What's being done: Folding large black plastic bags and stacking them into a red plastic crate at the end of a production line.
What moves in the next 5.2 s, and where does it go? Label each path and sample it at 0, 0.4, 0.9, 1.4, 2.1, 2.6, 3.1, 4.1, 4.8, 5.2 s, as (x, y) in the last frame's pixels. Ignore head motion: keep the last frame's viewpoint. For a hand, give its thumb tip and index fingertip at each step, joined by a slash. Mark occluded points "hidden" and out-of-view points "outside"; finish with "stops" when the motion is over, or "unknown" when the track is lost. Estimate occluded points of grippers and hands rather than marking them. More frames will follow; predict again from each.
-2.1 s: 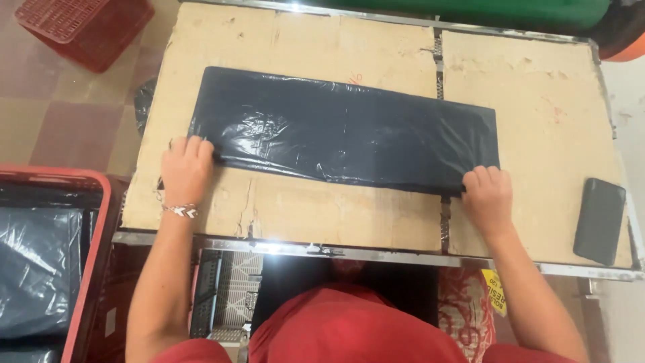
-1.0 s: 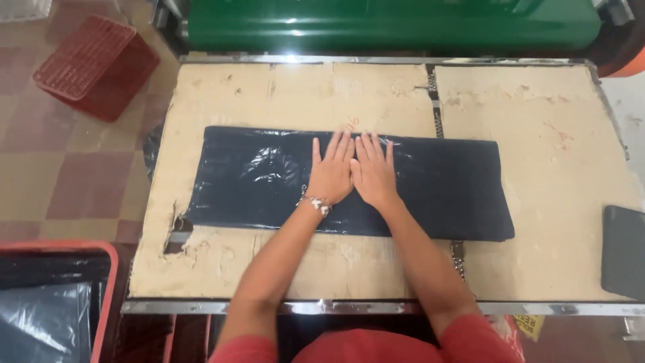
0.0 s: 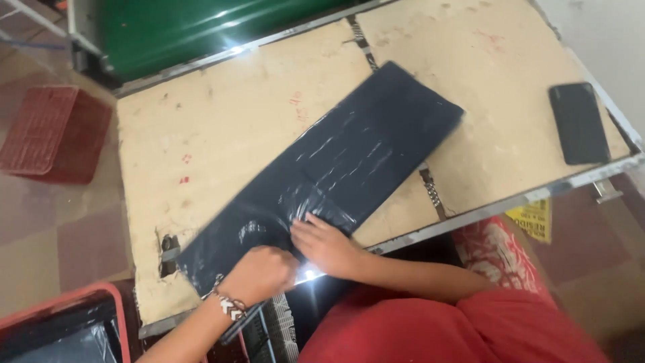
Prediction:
folded black plastic bag: (321, 179) (361, 160) (379, 153) (380, 154) (124, 293) outside outside outside stops
left hand: (297, 268)/(283, 272) (280, 162)/(302, 183) (308, 163)/(302, 175) (352, 123)/(339, 118) outside outside outside outside outside (209, 209)/(192, 194)
right hand: (301, 253)/(295, 240) (382, 203)/(371, 208) (396, 213)/(389, 204) (423, 202)/(427, 180) (238, 287)/(231, 262) outside outside (178, 355)/(139, 333) (259, 222)/(232, 199) unknown

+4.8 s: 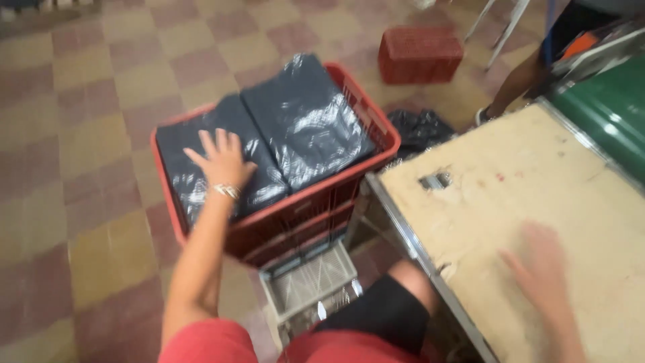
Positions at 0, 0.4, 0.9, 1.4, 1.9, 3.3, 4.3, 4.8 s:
left hand: (259, 165)/(237, 137) (553, 217)/(565, 199) (621, 283)/(607, 276) (607, 282)/(598, 274) (612, 286)/(593, 278) (609, 286)/(592, 276) (614, 295)/(612, 282) (618, 314)/outside

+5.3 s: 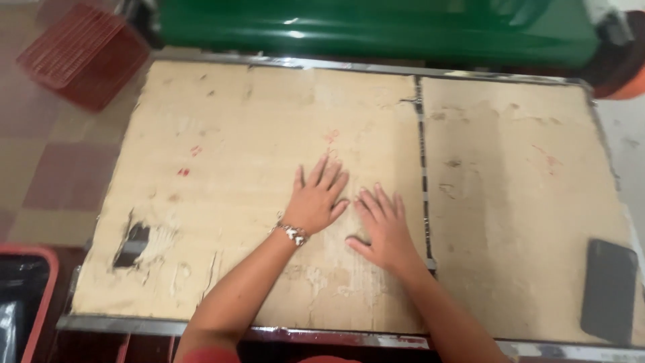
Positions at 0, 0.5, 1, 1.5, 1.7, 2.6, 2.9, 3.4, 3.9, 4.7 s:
left hand: (347, 204)/(348, 172) (351, 200)/(347, 173) (344, 196)/(343, 178) (344, 191)/(342, 177) (344, 194)/(342, 183) (289, 152)/(295, 157) (292, 155)/(297, 160) (302, 160)/(308, 167) (304, 164)/(310, 170) (297, 162)/(303, 168)
right hand: (344, 242)/(356, 198) (301, 253)/(311, 236) (288, 234)/(292, 230) (292, 245)/(300, 243) (292, 244)/(300, 246) (301, 236)/(300, 235) (297, 242)/(284, 247) (291, 238)/(310, 236) (289, 236)/(299, 234) (291, 240)/(308, 233)

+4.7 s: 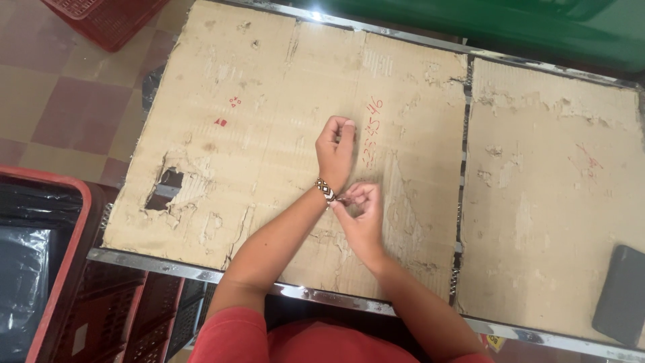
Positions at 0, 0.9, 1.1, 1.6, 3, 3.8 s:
left hand: (349, 124)/(354, 131) (350, 124)/(355, 132) (352, 124)/(356, 131) (347, 124)/(353, 131) (334, 115)/(338, 120) (337, 117)/(342, 123)
right hand: (333, 201)/(352, 196) (340, 195)/(338, 192) (337, 197)/(344, 193) (322, 203)/(332, 200) (323, 201)/(338, 191) (320, 200)/(332, 191)

